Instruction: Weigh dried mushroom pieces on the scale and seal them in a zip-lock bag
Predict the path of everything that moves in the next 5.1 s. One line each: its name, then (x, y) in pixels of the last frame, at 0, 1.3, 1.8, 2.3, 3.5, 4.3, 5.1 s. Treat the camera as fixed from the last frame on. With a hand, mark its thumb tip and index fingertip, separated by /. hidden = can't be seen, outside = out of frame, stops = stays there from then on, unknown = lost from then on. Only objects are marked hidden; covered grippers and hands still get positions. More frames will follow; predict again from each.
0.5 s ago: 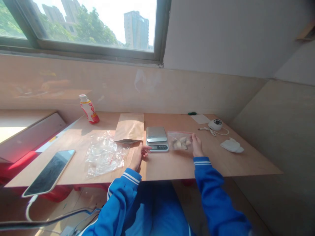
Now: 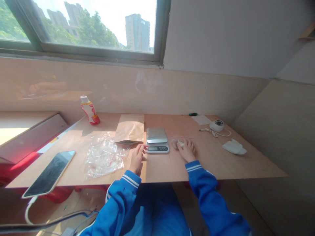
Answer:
bunch of brown dried mushroom slices: hidden hidden hidden (139, 137) (155, 134) stops
left hand: (144, 147)/(148, 148) (130, 141)/(132, 137) (132, 139)/(134, 134) (131, 135)/(132, 131) (128, 138)/(129, 134) stops
right hand: (179, 143)/(184, 138) (132, 142)/(128, 142) (133, 145)/(132, 144) (146, 142)/(140, 138) (133, 149)/(126, 144) (133, 145)/(129, 140) (157, 139)/(160, 133)

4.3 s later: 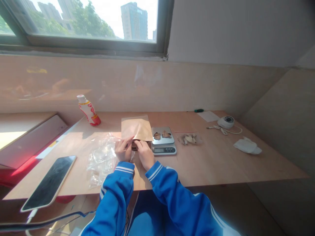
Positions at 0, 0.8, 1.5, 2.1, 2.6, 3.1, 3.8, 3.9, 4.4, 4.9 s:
small dried mushroom piece: hidden hidden hidden hidden hidden hidden hidden hidden (148, 146) (154, 142)
left hand: (131, 140)/(133, 136) (131, 141)/(133, 137) (131, 141)/(133, 137) (131, 140)/(133, 137) (131, 141)/(133, 137) (131, 141)/(133, 137) (131, 141)/(133, 137) (130, 141)/(132, 137) (131, 141)/(133, 137) (125, 140)/(126, 136)
right hand: (137, 148)/(132, 142) (164, 140)/(166, 133) (165, 140)/(161, 140) (179, 141)/(173, 140) (177, 145)/(171, 145) (133, 152)/(132, 146) (138, 147)/(136, 144) (138, 148)/(135, 145) (150, 153)/(144, 151) (160, 145)/(154, 144)

